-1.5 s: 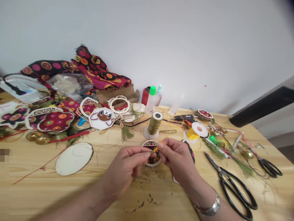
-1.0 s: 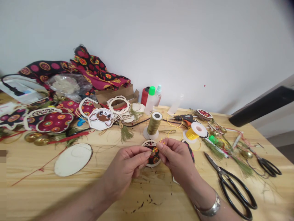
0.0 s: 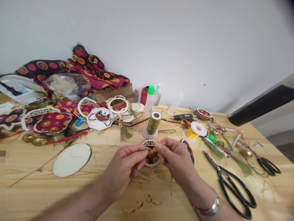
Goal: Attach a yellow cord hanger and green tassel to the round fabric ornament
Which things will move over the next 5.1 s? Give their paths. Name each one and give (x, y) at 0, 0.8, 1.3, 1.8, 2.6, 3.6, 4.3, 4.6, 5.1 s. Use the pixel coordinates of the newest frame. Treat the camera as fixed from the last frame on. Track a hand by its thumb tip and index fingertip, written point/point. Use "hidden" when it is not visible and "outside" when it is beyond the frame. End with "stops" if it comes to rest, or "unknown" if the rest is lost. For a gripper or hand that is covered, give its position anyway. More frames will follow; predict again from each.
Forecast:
short yellow cord loop: (158, 145) (158, 144) (154, 143) (154, 143) (156, 144) (154, 145) (149, 142) (149, 143) (153, 158)
left hand: (149, 150)/(151, 155) (151, 151)/(152, 156) (148, 148)/(148, 155) (148, 147)/(149, 158) (150, 151)/(153, 157) (147, 150)/(149, 159) (148, 146)/(148, 154) (148, 146)/(150, 153) (155, 153)/(154, 165)
right hand: (154, 143)/(158, 152) (155, 142)/(159, 151) (146, 153)/(153, 160) (150, 151)/(156, 162) (152, 147)/(156, 156) (153, 164)/(161, 171) (152, 151)/(149, 157) (153, 150)/(152, 154) (153, 151)/(154, 155)

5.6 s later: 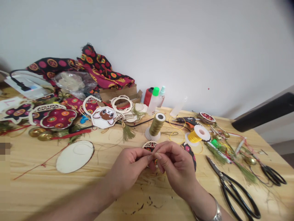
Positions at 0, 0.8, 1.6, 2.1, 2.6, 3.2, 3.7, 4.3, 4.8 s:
short yellow cord loop: (156, 161) (156, 148) (159, 145) (164, 147) (167, 144) stops
left hand: (156, 156)/(157, 168) (150, 152)/(152, 161) (151, 151)/(149, 163) (155, 155)/(158, 161) (150, 148)/(155, 151) (141, 141)/(146, 138) (149, 152)/(151, 153) (150, 149)/(155, 149) (147, 146)/(150, 153)
right hand: (158, 153)/(159, 159) (154, 163)/(154, 169) (159, 147)/(155, 142) (155, 150)/(156, 152) (160, 146)/(159, 150) (161, 145)/(160, 150) (160, 146)/(159, 150) stops

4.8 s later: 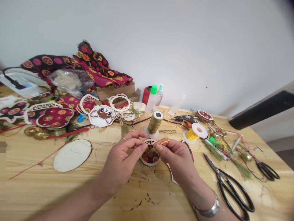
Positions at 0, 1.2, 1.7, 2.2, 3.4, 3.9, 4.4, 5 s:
green thread tassel: (149, 149) (146, 155) (147, 153) (152, 148) (151, 148) (149, 153) (146, 155) (145, 157)
left hand: (145, 144)/(148, 150) (148, 144)/(151, 143) (146, 143)/(146, 140) (146, 147)/(146, 151) (148, 146)/(150, 158) (147, 145)/(151, 147) stops

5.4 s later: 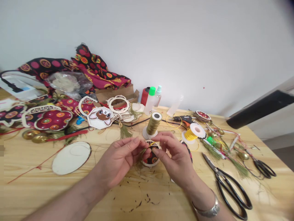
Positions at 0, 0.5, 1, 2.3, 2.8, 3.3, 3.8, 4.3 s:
green thread tassel: (142, 157) (143, 159) (145, 168) (146, 166) (145, 166) (145, 166) stops
left hand: (142, 139)/(145, 143) (144, 153)/(150, 148) (155, 157)/(153, 158) (153, 155)/(150, 147) (150, 152)/(148, 143) (149, 150)/(146, 141) (149, 152)/(151, 151) (150, 152)/(154, 158)
right hand: (157, 149)/(152, 139) (153, 151)/(150, 153) (150, 157)/(150, 137) (152, 150)/(153, 151) (154, 148)/(150, 150) (154, 149)/(153, 156) (153, 148)/(154, 158) (153, 147)/(153, 157)

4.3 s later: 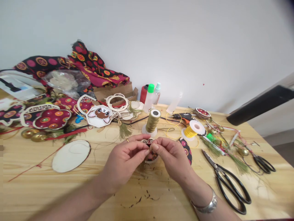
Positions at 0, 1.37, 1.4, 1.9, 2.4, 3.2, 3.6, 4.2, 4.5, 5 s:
left hand: (148, 150)/(153, 155) (147, 145)/(150, 151) (148, 146)/(151, 151) (149, 151)/(153, 158) (145, 150)/(152, 154) (146, 149)/(149, 152) (146, 149)/(149, 145) (145, 148)/(149, 150) stops

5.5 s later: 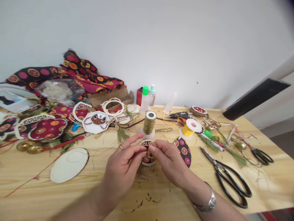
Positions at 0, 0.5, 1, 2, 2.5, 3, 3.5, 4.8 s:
short yellow cord loop: (149, 157) hidden hidden (147, 146) (147, 143) (146, 142) (152, 144) (153, 146)
green thread tassel: (144, 168) (144, 168) (142, 164) (138, 157) (137, 155) (139, 154) (143, 153) (144, 159)
left hand: (141, 151)/(147, 150) (141, 154)/(148, 150) (142, 155)/(147, 151) (140, 145)/(143, 146) (136, 143)/(141, 144) (140, 143)/(143, 147) (143, 147)/(147, 153) (144, 147)/(149, 152)
right hand: (149, 146)/(148, 159) (150, 148)/(153, 159) (149, 148)/(155, 160) (154, 142)/(156, 155) (154, 142)/(157, 154) (150, 144)/(147, 154) (148, 147)/(150, 157) (147, 152)/(148, 157)

